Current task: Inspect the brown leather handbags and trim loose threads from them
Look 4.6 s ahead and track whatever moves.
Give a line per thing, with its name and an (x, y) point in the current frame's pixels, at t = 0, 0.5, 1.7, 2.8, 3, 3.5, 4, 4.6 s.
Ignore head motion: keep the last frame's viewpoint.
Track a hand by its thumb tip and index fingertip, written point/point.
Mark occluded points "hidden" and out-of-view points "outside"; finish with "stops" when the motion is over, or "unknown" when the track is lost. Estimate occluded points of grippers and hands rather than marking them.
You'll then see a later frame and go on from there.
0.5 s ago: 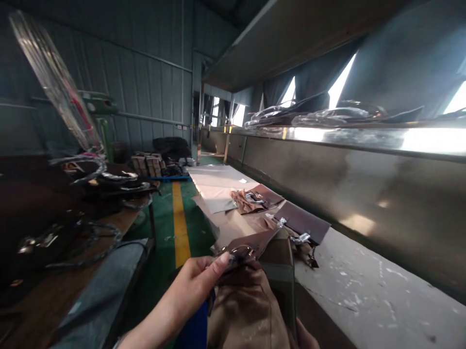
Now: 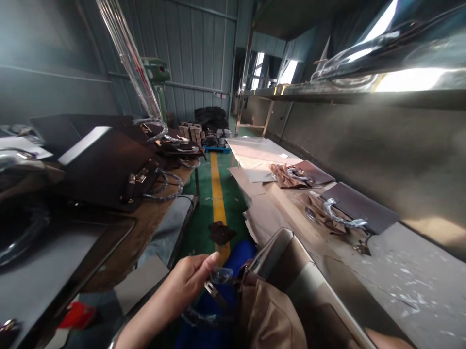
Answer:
brown leather handbag: (277, 301) (270, 298) (278, 333) (273, 320) (274, 316) (275, 317) (274, 314) (276, 317)
left hand: (221, 254)/(209, 283) (253, 283)/(257, 287) (272, 327)/(276, 313) (290, 328)/(292, 346) (286, 323)/(292, 332) (285, 316)/(295, 320) (296, 310)/(301, 321) (300, 307)/(301, 319)

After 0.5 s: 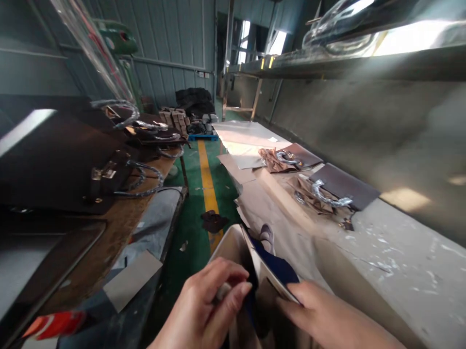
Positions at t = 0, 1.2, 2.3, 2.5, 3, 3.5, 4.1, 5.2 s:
brown leather handbag: (258, 296) (269, 318) (264, 306) (265, 303) (266, 304) (264, 301) (267, 304) (268, 303)
left hand: (240, 282)/(245, 283) (263, 312)/(266, 298) (280, 312)/(282, 328) (276, 309)/(282, 316) (276, 302)/(285, 304) (286, 295)/(291, 305) (290, 291)/(291, 302) (290, 283)/(289, 292)

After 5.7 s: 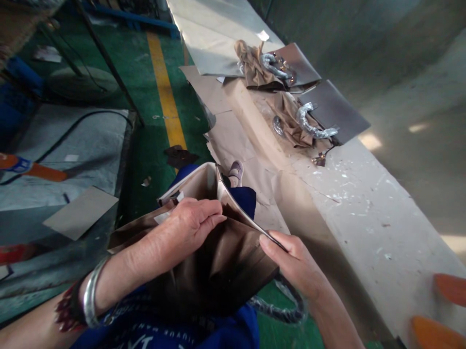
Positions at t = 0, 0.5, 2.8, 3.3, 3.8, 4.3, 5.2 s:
brown leather handbag: (202, 247) (200, 250) (72, 296) (128, 274) (135, 230) (51, 214) (129, 198)
left hand: (223, 215)/(216, 226) (221, 206)/(216, 215) (166, 203)/(147, 209) (202, 190)/(187, 196) (180, 194)/(185, 203) (93, 207)/(139, 213) (137, 150)/(132, 161)
right hand: (260, 237)/(272, 257) (261, 238)/(274, 257) (213, 298)/(235, 306) (223, 280)/(234, 272) (190, 203)/(194, 228) (164, 219)/(174, 229) (193, 188)/(213, 205)

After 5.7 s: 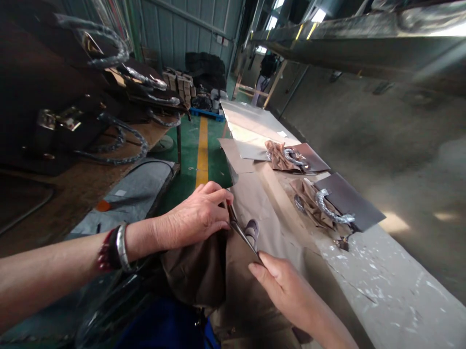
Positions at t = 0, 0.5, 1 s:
brown leather handbag: (218, 267) (227, 277) (229, 276)
left hand: (229, 222)/(222, 227) (236, 220)/(233, 229) (232, 235)/(225, 240)

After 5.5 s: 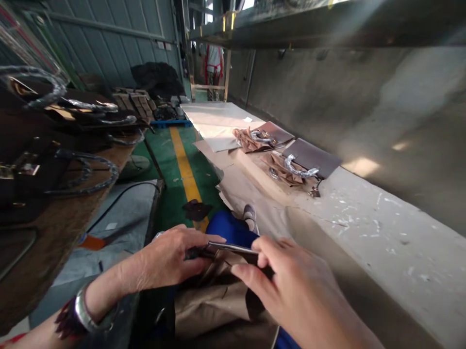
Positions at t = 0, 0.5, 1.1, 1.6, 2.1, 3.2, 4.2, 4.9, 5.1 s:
brown leather handbag: (226, 291) (223, 278) (223, 273) (223, 265) (221, 279) (217, 288) (229, 288) stops
left hand: (207, 260)/(228, 244) (216, 242)/(225, 235) (223, 240)/(230, 242) (217, 226)/(222, 228) (220, 228)/(224, 229) (219, 229)/(223, 229) (229, 229)/(227, 228) stops
right hand: (242, 265)/(262, 268) (232, 245)/(233, 255) (239, 239)/(235, 253) (206, 289)/(226, 291) (244, 246)/(251, 243) (236, 231)/(242, 241) (249, 238)/(254, 249) (247, 234)/(251, 244) (247, 234)/(252, 243)

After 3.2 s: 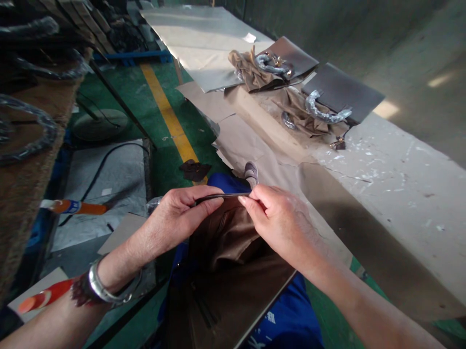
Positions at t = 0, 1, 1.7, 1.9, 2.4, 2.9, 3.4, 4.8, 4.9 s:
brown leather handbag: (229, 271) (244, 267) (245, 269) (244, 268) (242, 267) (231, 249) (234, 252) (242, 257) (242, 256)
left hand: (225, 201)/(229, 198) (238, 200)/(233, 196) (242, 202)/(231, 198) (240, 203)/(231, 197) (236, 203)/(227, 196) (223, 187)/(220, 185) (243, 182)/(241, 188) (242, 189)/(241, 192) (242, 189)/(241, 192)
right hand: (246, 199)/(255, 211) (263, 206)/(270, 218) (261, 201)/(265, 212) (260, 201)/(266, 210) (256, 198)/(257, 198) (249, 190)/(252, 194) (248, 191)/(253, 189) (263, 193)/(272, 195) (261, 192)/(271, 195)

